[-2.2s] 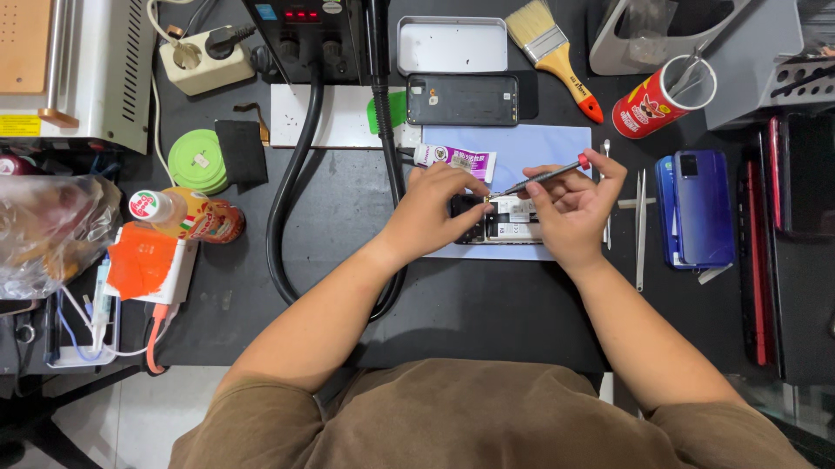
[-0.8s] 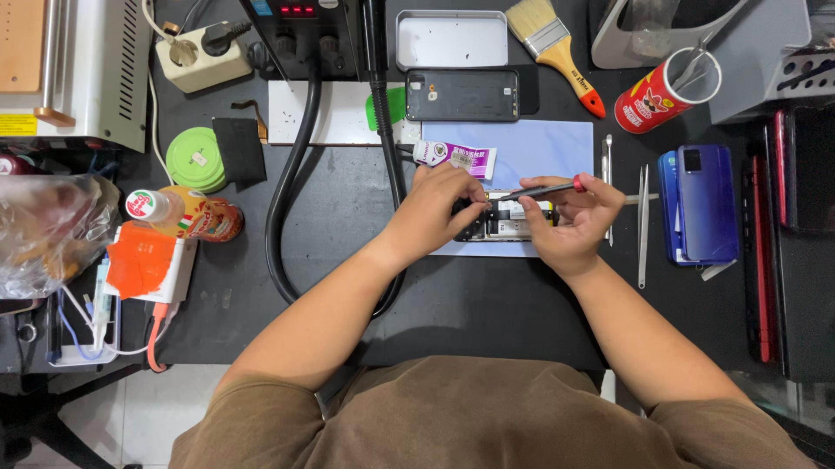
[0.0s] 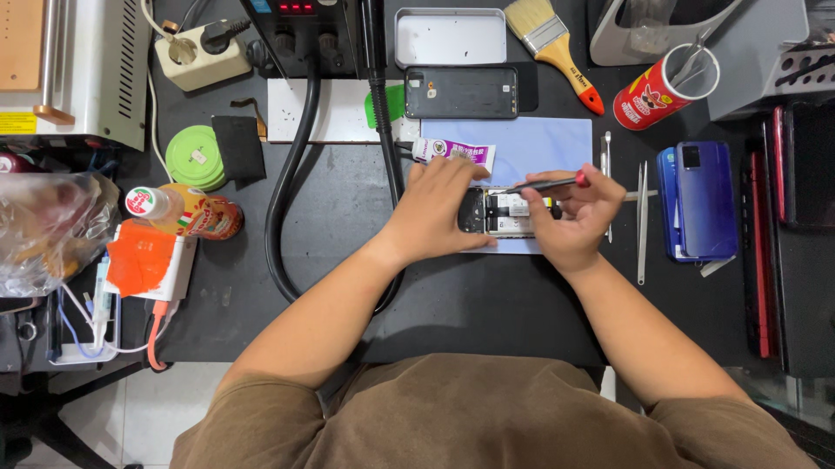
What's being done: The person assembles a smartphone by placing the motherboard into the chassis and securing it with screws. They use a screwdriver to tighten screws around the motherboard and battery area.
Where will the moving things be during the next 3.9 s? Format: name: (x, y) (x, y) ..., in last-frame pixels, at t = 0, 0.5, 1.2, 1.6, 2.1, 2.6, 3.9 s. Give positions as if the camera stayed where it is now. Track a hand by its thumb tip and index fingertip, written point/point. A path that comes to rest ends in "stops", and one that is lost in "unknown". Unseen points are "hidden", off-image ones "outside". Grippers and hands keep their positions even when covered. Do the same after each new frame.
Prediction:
black precision screwdriver with red cap: (541, 185) (604, 168) (572, 170) (564, 172) (557, 170) (558, 175) (567, 173)
left hand: (488, 243)/(482, 177) (484, 247)/(501, 194) stops
right hand: (527, 193)/(580, 170) (592, 169)/(651, 151) (559, 172)/(605, 150) (550, 174)/(589, 154) (566, 176)/(586, 153) (558, 182)/(590, 162) (559, 177)/(594, 155)

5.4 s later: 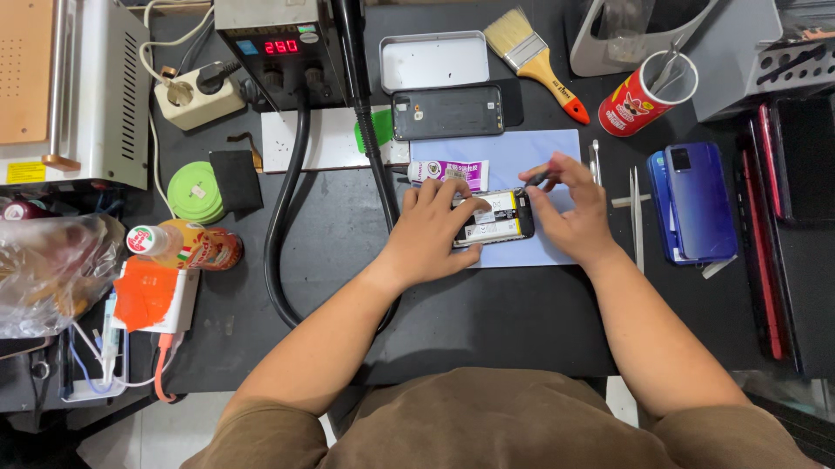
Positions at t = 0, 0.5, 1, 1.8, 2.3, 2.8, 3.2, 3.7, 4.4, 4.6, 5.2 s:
black precision screwdriver with red cap: (539, 179) (524, 191) (522, 197) (515, 209) (511, 218) (510, 217) (520, 212) stops
left hand: (474, 254)/(482, 207) (483, 230)/(476, 216) (480, 222)/(472, 218) (477, 226)/(471, 220) (474, 222)/(470, 214) (477, 224)/(471, 218) (474, 220)/(471, 219) (475, 217)/(474, 212) (479, 225)/(473, 219) stops
right hand: (532, 191)/(554, 156) (522, 206)/(558, 158) (516, 211)/(551, 169) (512, 220)/(543, 191) (507, 224)/(533, 212) (508, 225)/(538, 206) (516, 221)/(556, 197) (525, 215)/(567, 190) (517, 221)/(556, 192) (517, 220)/(559, 193) (517, 219)/(563, 193)

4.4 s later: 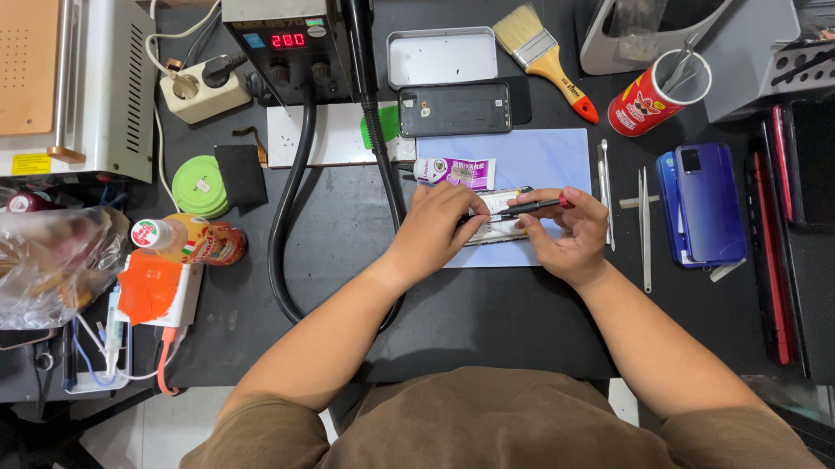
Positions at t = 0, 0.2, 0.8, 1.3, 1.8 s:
black precision screwdriver with red cap: (528, 207) (528, 206) (532, 206) (554, 195) (568, 180)
left hand: (485, 222)/(479, 216) (483, 221)/(479, 215) (486, 223)/(480, 217) (487, 250)/(488, 215) (486, 240)/(493, 209)
right hand: (524, 218)/(564, 189) (523, 217)/(567, 190) (524, 216)/(571, 191) (542, 201)/(594, 177) (554, 185)/(598, 160)

